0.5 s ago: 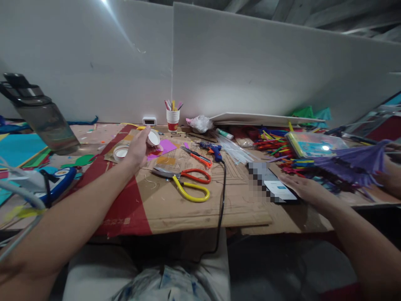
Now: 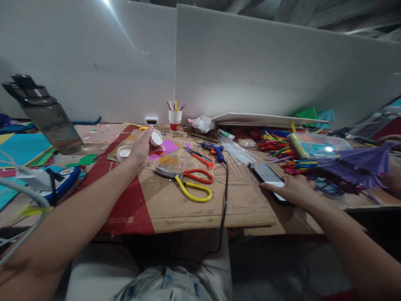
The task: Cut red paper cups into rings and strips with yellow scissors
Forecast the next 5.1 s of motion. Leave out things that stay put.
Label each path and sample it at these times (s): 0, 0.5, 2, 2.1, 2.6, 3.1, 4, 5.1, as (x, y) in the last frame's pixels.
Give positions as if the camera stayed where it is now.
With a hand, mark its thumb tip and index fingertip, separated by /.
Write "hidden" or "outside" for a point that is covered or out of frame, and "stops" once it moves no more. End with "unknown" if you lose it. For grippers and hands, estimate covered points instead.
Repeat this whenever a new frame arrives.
white paper cup base: (156, 138) (155, 136) (141, 122) (142, 123) (152, 128) (162, 134) stops
scissors with yellow and orange handles: (185, 180) (185, 180) (176, 151) (177, 154) (179, 153) (182, 150) stops
left hand: (154, 122)/(156, 133) (152, 120)/(156, 131) (129, 110)/(139, 117) (130, 111)/(141, 118) (143, 118)/(149, 125) (154, 124)/(162, 131) (155, 126)/(163, 132) (151, 122)/(165, 133)

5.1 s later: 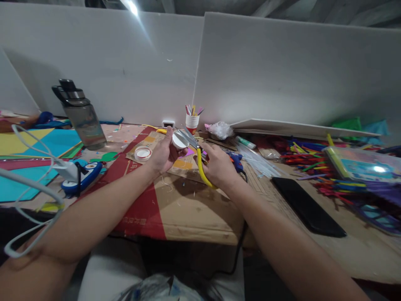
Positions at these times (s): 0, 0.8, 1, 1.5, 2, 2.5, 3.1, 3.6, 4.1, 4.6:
left hand: (170, 124)/(183, 136) (185, 135)/(182, 128) (184, 136)/(184, 132) (183, 135)/(184, 133) (183, 134)/(186, 139) (178, 126)/(185, 136) (179, 128)/(188, 135) (174, 122)/(186, 133) (179, 128)/(184, 136) (172, 120)/(183, 135)

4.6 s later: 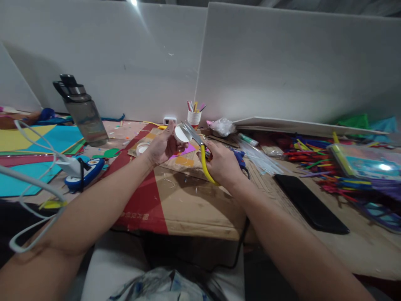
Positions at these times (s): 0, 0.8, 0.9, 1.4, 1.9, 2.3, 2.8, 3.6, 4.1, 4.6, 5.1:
left hand: (174, 116)/(185, 131) (177, 120)/(186, 133) (176, 119)/(187, 131) (180, 123)/(186, 135) (177, 119)/(189, 133) (180, 123)/(189, 134) (176, 119)/(187, 135) (177, 121)/(188, 133) (175, 119)/(190, 134) (180, 123)/(187, 128) (190, 142)/(187, 125)

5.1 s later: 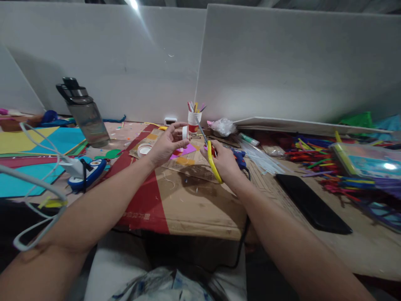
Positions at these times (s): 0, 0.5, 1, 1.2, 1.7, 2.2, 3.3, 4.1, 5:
left hand: (190, 142)/(187, 126) (182, 127)/(190, 129) (183, 127)/(190, 130) (183, 126)/(189, 131) (178, 123)/(188, 131) (176, 121)/(185, 134) (178, 124)/(186, 128) (173, 118)/(185, 131) (178, 123)/(189, 131)
right hand: (200, 148)/(204, 149) (200, 154)/(203, 141) (204, 156)/(203, 143) (205, 155)/(203, 142) (203, 154)/(203, 143) stops

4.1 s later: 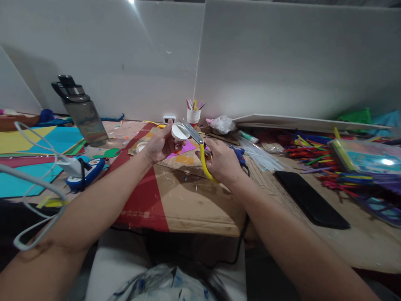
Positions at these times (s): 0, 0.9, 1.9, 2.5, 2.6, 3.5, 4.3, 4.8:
left hand: (171, 116)/(183, 129) (177, 121)/(187, 129) (177, 122)/(186, 133) (174, 118)/(184, 131) stops

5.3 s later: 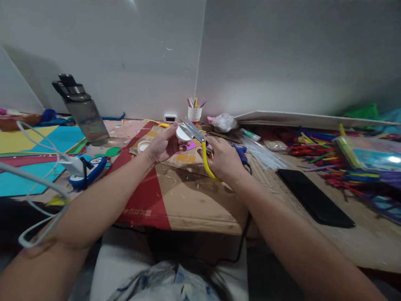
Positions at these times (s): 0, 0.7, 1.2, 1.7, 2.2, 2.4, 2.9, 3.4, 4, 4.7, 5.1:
white paper cup base: (184, 132) (184, 131) (183, 131) (184, 135) (185, 135) (183, 133) (180, 135) (180, 135) (186, 136) (186, 137) (176, 128)
left hand: (178, 119)/(187, 128) (178, 121)/(184, 128) (175, 118)/(186, 130) (177, 119)/(190, 128) (180, 120)/(189, 125) (176, 117)/(190, 128) (174, 117)/(187, 130) (173, 116)/(187, 135) (190, 147)/(189, 128) (187, 145)/(188, 125) (169, 117)/(181, 126)
right hand: (201, 151)/(203, 140) (202, 152)/(203, 141) (201, 152)/(202, 141) (200, 152)/(201, 137) (199, 151)/(202, 140) (199, 152)/(201, 140) (197, 153)/(200, 140) (198, 153)/(199, 140) (201, 144)/(204, 142) (204, 146)/(207, 142) (202, 151)/(205, 148)

